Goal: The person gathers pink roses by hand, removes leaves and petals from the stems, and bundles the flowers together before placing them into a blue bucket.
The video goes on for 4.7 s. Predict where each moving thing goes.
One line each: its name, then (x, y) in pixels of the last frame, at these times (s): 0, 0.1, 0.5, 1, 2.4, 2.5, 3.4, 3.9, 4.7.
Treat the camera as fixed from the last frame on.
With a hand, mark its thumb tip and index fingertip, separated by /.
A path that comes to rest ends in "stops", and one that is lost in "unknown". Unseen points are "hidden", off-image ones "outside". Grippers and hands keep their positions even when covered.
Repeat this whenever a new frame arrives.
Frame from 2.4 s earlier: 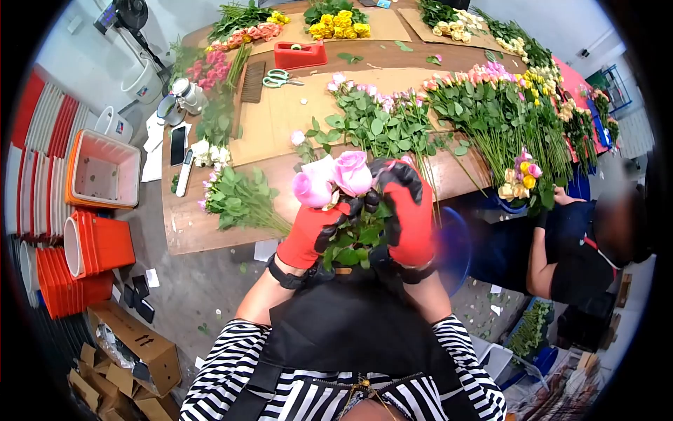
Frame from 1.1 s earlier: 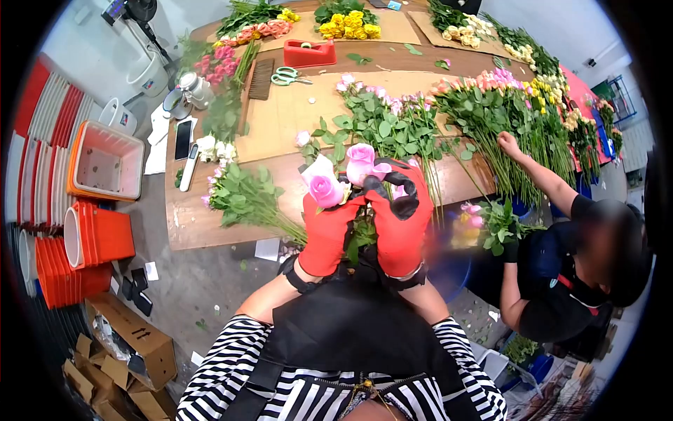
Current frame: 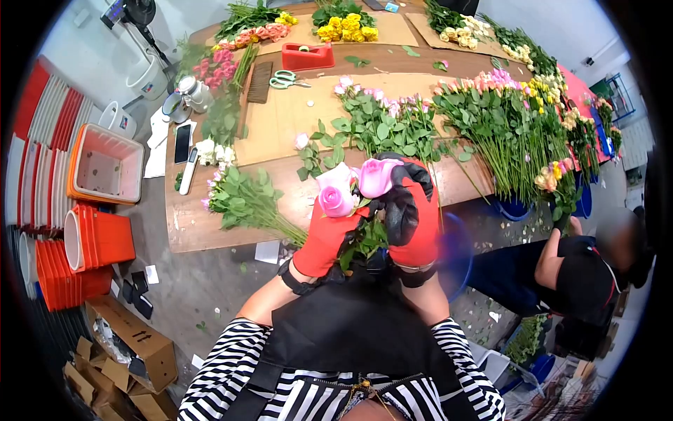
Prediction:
bunch of pink roses: (349, 202) (350, 202) (349, 199) (340, 194) (307, 204) (313, 206) (321, 208) (321, 206) (262, 217)
left hand: (367, 216)/(360, 185) (367, 218)/(360, 187) (361, 214)/(354, 185) (355, 207)/(342, 184) (325, 207)/(306, 186) (329, 211)/(311, 187) (345, 212)/(319, 189) (337, 209)/(326, 191) (259, 206)/(266, 199)
right hand: (396, 174)/(389, 164) (414, 173)/(409, 159) (379, 192)/(393, 173) (391, 182)/(406, 162) (320, 197)/(328, 164) (324, 200)/(331, 168) (343, 195)/(351, 177) (347, 202)/(350, 186) (338, 199)/(341, 186)

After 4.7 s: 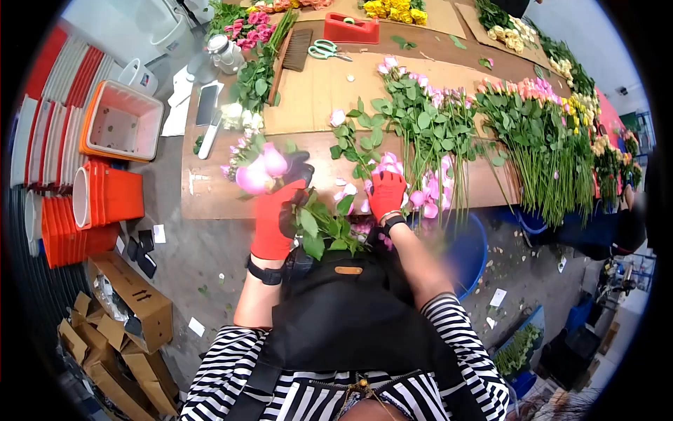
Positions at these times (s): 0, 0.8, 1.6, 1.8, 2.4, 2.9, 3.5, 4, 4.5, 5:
bunch of pink roses: (294, 200) (352, 179) (381, 199) (386, 200) (383, 198) (394, 204) (392, 200) stops
single pink rose: (351, 145) (373, 170) hidden hidden hidden hidden hidden hidden hidden hidden
left hand: (293, 188)/(301, 181) (368, 196)/(374, 178) (395, 219)/(400, 205) (399, 217)/(405, 205) (396, 209)/(400, 189) (405, 217)/(411, 191) (409, 218)/(412, 194) (398, 214)/(411, 198) (394, 209)/(400, 193) (402, 217)/(413, 204)
right hand: (370, 185)/(376, 172) (391, 235)/(397, 216) (456, 190)/(464, 166) (435, 202)/(464, 178) (469, 215)/(484, 186) (467, 188)/(458, 175) (442, 203)/(466, 195) (445, 198)/(455, 166) (471, 195)/(488, 167) (465, 189)/(463, 178)

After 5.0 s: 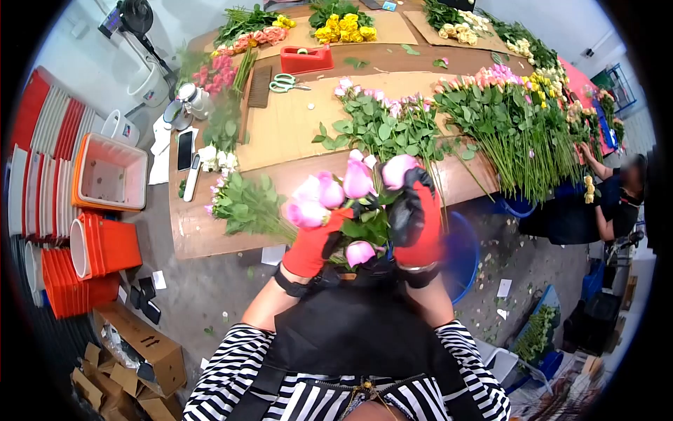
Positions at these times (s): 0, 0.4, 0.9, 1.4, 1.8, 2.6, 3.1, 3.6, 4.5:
bunch of pink roses: (339, 207) (290, 215) (307, 206) (313, 203) (306, 209) (308, 207) (305, 209) (303, 205) (310, 180)
left hand: (354, 221)/(363, 208) (286, 198)/(297, 187) (300, 187)/(309, 172) (308, 173)/(315, 166) (296, 178)/(305, 171) (296, 180)/(305, 173) (295, 184)/(302, 175) (293, 181)/(301, 170) (307, 161)/(312, 147)
right hand: (409, 185)/(406, 175) (382, 193)/(396, 184) (401, 179)/(403, 173) (428, 184)/(439, 177) (384, 177)/(397, 172) (430, 178)/(441, 168) (378, 181)/(389, 172) (395, 196)/(401, 187) (399, 209)/(401, 203)

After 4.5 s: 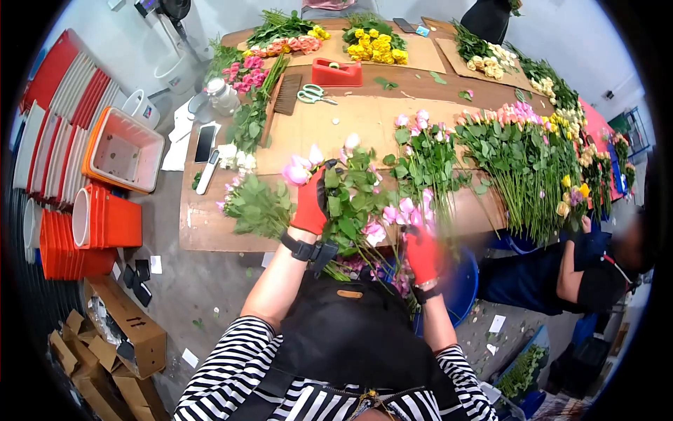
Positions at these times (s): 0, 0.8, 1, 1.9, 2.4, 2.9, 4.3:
bunch of pink roses: (328, 195) (341, 184) (348, 198) (356, 220) (353, 223) (356, 229) (342, 221)
left hand: (329, 177)/(335, 164) (340, 188)/(350, 171) (347, 214)/(349, 206) (362, 247)/(375, 237) (362, 251)/(371, 235) (368, 261)/(373, 247) (329, 211)/(336, 199)
right hand: (409, 235)/(412, 229) (390, 271)/(391, 257) (396, 262)/(403, 242) (405, 230)/(427, 203) (425, 213)/(429, 196) (395, 228)/(410, 222) (438, 216)/(440, 201)

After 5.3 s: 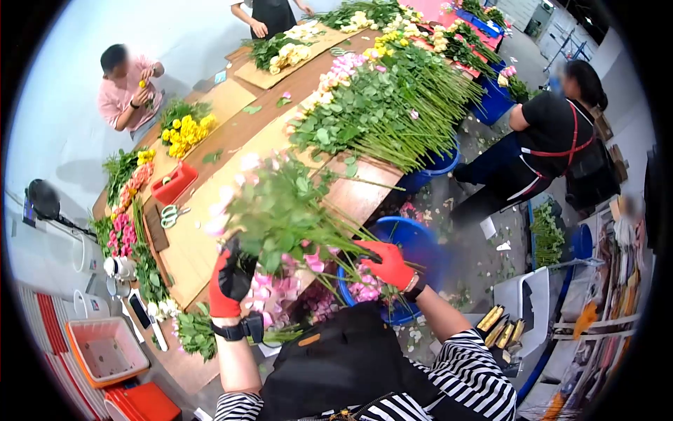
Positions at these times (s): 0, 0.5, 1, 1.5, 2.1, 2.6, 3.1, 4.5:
small bunch of pink roses: hidden hidden (259, 243) (230, 246) (228, 286) (246, 307) (257, 291) (226, 303)
left hand: (234, 262)/(240, 242) (271, 279)/(261, 264) (255, 293)/(254, 281) (222, 305)/(220, 294) (214, 299)/(212, 285) (264, 321)/(244, 299) (255, 312)/(240, 294) (241, 312)/(219, 304)
right hand: (364, 261)/(357, 241) (412, 110)/(422, 89) (300, 246)/(295, 232) (276, 265)/(272, 253) (299, 311)/(288, 285) (250, 309)/(239, 288) (271, 281)/(264, 271) (236, 316)/(231, 292)

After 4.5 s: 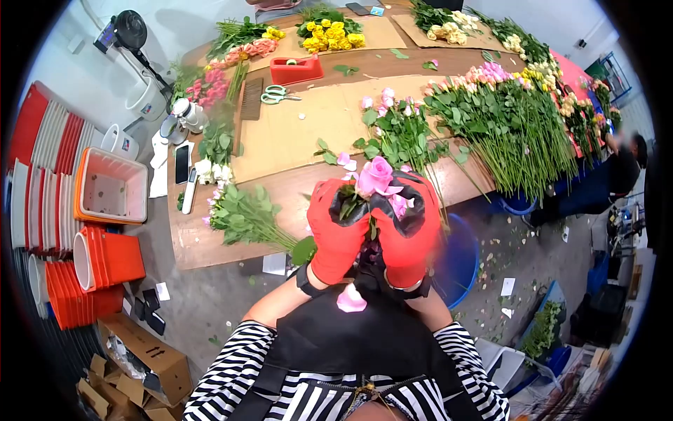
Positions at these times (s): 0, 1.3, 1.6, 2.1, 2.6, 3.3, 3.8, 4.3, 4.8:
small bunch of pink roses: (368, 189) (376, 202) (377, 207) (327, 201) (316, 208) (305, 170) (342, 207) (345, 210) (350, 212)
left hand: (367, 209)/(351, 188) (356, 213)/(362, 182) (363, 221)/(370, 187) (310, 183)/(319, 171) (310, 183)/(319, 173) (297, 161)/(304, 149) (349, 221)/(348, 201) (355, 223)/(352, 200) (359, 221)/(353, 205)
right hand: (378, 207)/(398, 180) (395, 197)/(398, 162) (391, 189)/(391, 166) (415, 188)/(405, 186) (381, 196)/(387, 187) (390, 255)/(392, 239) (370, 206)/(381, 179) (376, 201)/(385, 182) (378, 203)/(390, 181)

